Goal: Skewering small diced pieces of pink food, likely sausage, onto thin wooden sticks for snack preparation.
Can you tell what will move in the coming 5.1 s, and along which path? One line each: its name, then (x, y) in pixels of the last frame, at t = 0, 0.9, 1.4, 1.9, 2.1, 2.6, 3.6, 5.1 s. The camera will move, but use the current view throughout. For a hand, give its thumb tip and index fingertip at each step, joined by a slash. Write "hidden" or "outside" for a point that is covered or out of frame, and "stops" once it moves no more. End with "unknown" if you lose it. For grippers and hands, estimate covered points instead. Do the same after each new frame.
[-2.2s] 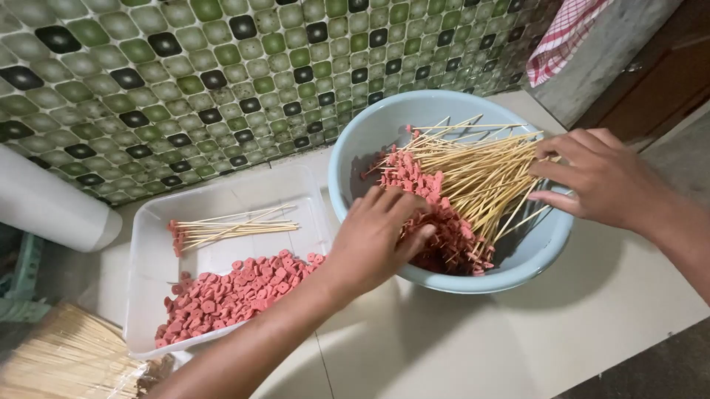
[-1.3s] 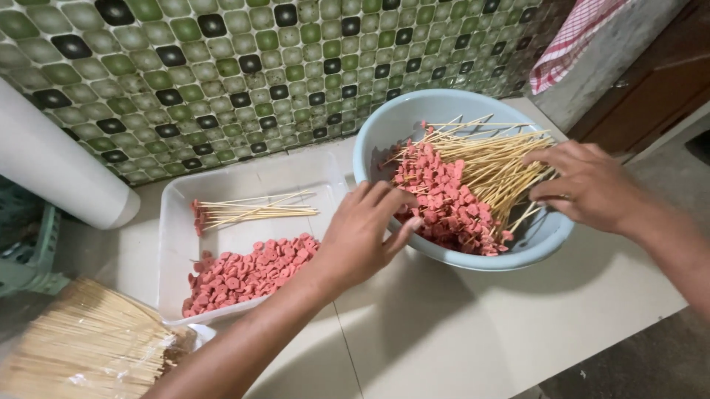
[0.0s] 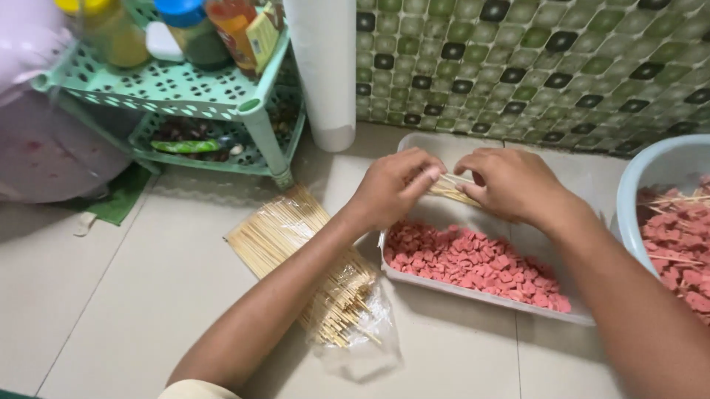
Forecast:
first bunch of sausage-tipped skewers: (449, 186) (443, 188) (445, 187) (468, 184) (479, 186) (592, 231) outside hidden
left hand: (438, 173)/(441, 171) (413, 152)/(434, 164) (410, 153)/(432, 152) (399, 142)/(399, 97) (438, 160)/(444, 105) outside outside (555, 242)/(567, 227)
right hand: (469, 186)/(467, 177) (468, 190)/(473, 194) (469, 185)/(476, 190) (493, 180)/(495, 174) (528, 182)/(534, 180) outside outside outside

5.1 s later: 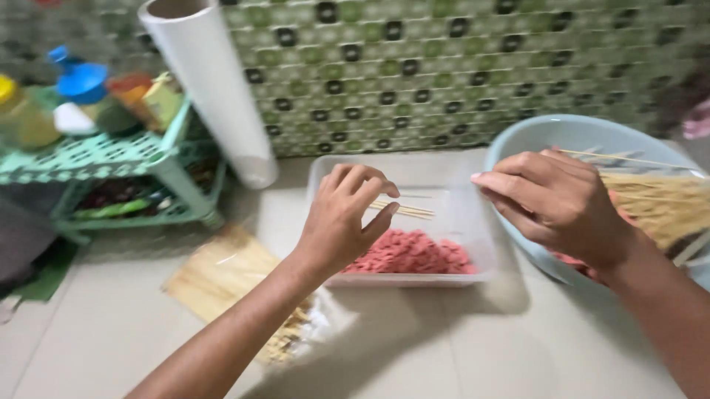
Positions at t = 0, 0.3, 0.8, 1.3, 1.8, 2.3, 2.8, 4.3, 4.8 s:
second bunch of sausage-tipped skewers: (397, 207) (397, 207) (364, 196) (371, 200) (369, 204) (375, 210) (373, 210) (409, 175) (590, 175)
left hand: (393, 206)/(393, 192) (324, 193)/(330, 180) (340, 177)/(345, 171) (345, 180)/(350, 172) (345, 178)/(350, 169) (342, 167)/(350, 163) (337, 161)/(347, 154) (346, 122)/(375, 96) (647, 133)/(652, 107)
right hand: (492, 189)/(480, 179) (396, 192)/(381, 182) (378, 205)/(383, 193) (382, 208)/(385, 197) (379, 208)/(385, 203) (385, 210)/(389, 206) (380, 208)/(387, 207) (435, 181)/(427, 193) (650, 185)/(641, 186)

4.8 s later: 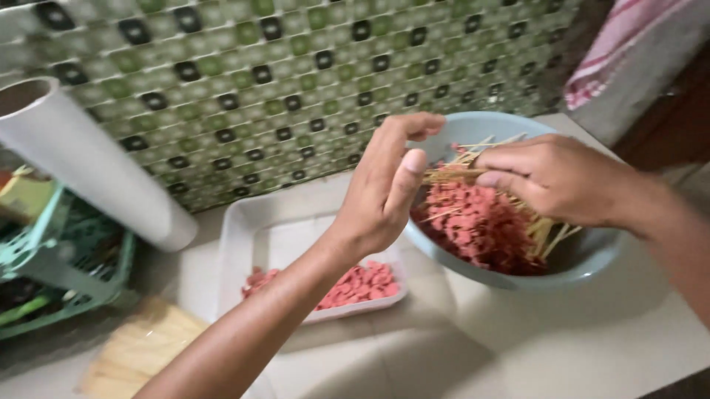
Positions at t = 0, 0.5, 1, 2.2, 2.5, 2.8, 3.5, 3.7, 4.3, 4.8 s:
second bunch of sausage-tipped skewers: (466, 173) (556, 160) (535, 159) hidden hidden hidden hidden hidden hidden hidden
left hand: (420, 154)/(439, 122) (475, 174)/(496, 141) (476, 185)/(493, 155) (380, 214)/(397, 171) (207, 299)/(201, 255) outside/(122, 394) outside outside outside outside
right hand: (491, 182)/(488, 184) (588, 152)/(570, 151) (558, 164)/(536, 157) (497, 147)/(482, 130) (320, 234)/(298, 206) (195, 350)/(171, 341) outside/(165, 395) outside/(182, 384) outside/(177, 392) (165, 385)/(186, 376)

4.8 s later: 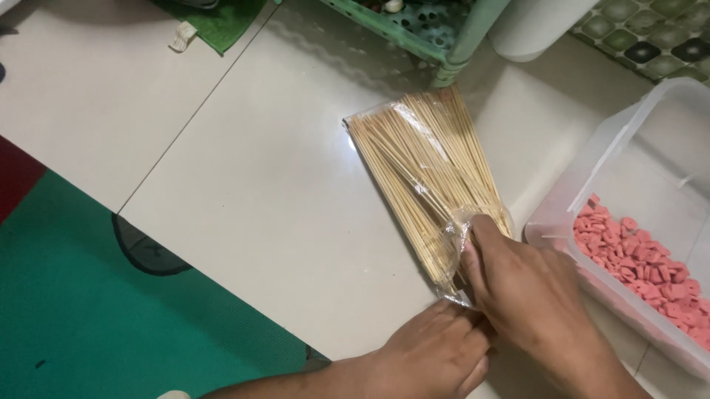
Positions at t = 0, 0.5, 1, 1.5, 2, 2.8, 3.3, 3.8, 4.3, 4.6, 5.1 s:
bundle of bare wooden skewers: (425, 194) (454, 214) (562, 321) outside (644, 321) (595, 320) (614, 305) (655, 333) (691, 349) outside outside
left hand: (488, 360)/(493, 339) (494, 339)/(503, 271) (511, 354)/(547, 303) outside outside outside outside outside outside outside outside
right hand: (469, 241)/(479, 244) (516, 281)/(516, 275) outside/(631, 384) (669, 388)/(660, 351) (535, 324)/(531, 308) (533, 296)/(529, 284) (543, 289)/(537, 278) (549, 284)/(542, 275) (562, 287)/(555, 279) (618, 247)/(602, 238) (675, 386)/(654, 375)

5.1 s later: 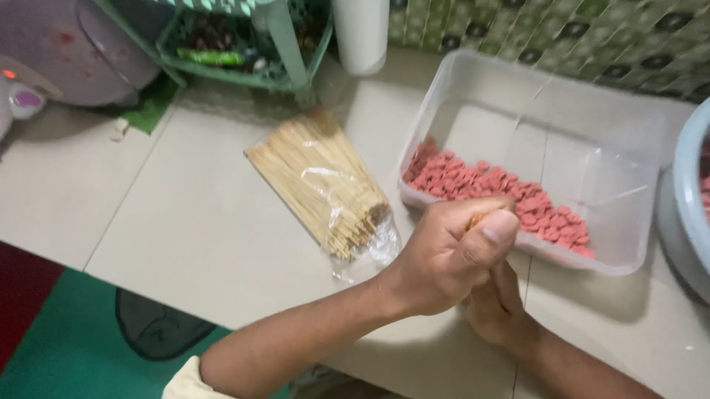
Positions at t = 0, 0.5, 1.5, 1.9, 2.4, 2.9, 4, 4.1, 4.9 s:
bundle of bare wooden skewers: (479, 238) (572, 184) (532, 173) (538, 163) (538, 160) (558, 147) (565, 159) (564, 159) (571, 159)
small pink sausage piece: hidden hidden hidden hidden hidden (495, 152) (506, 92) stops
left hand: (506, 222)/(483, 258) (660, 137)/outside (448, 174)/(468, 171) (455, 175)/(461, 173) (454, 171)/(451, 173) (496, 165)/(505, 154) (501, 103)/(506, 85) stops
right hand: (470, 272)/(460, 270) (585, 218)/(537, 208) (542, 192)/(527, 197) (548, 182)/(548, 189) (545, 180)/(538, 180) (561, 179)/(545, 171) (564, 190)/(561, 173) (564, 190)/(561, 172) (561, 188)/(570, 169)

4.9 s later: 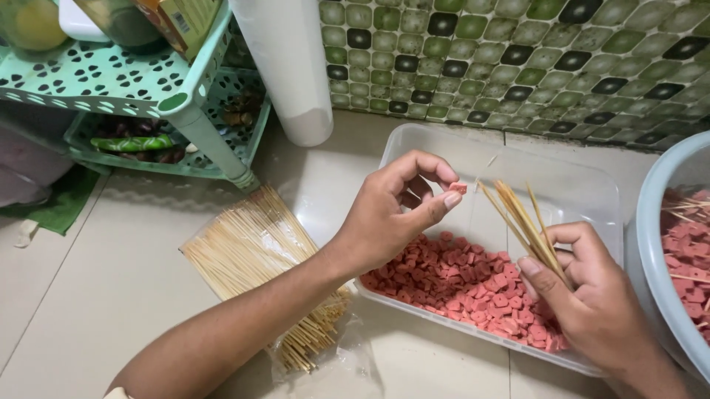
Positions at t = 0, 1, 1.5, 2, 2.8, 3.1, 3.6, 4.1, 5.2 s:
left hand: (454, 203)/(453, 184) (452, 202)/(450, 184) (453, 203)/(453, 186) (454, 202)/(455, 188) (452, 201)/(452, 186) (452, 201)/(451, 188) (455, 203)/(454, 188) (454, 199)/(453, 186) (450, 212)/(459, 209)

